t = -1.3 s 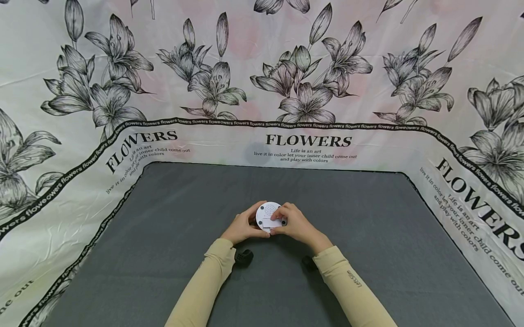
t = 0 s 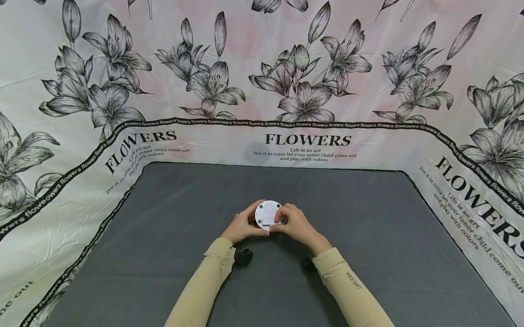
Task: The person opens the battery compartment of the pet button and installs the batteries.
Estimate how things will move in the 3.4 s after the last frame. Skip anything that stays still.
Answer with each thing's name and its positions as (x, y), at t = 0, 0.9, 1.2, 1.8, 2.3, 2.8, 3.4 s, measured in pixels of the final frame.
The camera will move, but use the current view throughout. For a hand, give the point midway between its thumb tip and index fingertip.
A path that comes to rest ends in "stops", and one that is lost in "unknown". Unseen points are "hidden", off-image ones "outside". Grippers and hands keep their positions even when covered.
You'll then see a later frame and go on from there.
pink and white pet button: (269, 216) (270, 217) (270, 217) (271, 217) (285, 206) (283, 202) (279, 206)
white battery cover: (271, 221) (271, 222) (271, 222) (271, 223) (282, 213) hidden hidden
left hand: (271, 215) (271, 216) (271, 216) (269, 217) (279, 205) (277, 196) (276, 205)
right hand: (277, 226) (280, 214) (280, 214) (282, 214) (295, 204) (295, 199) (292, 206)

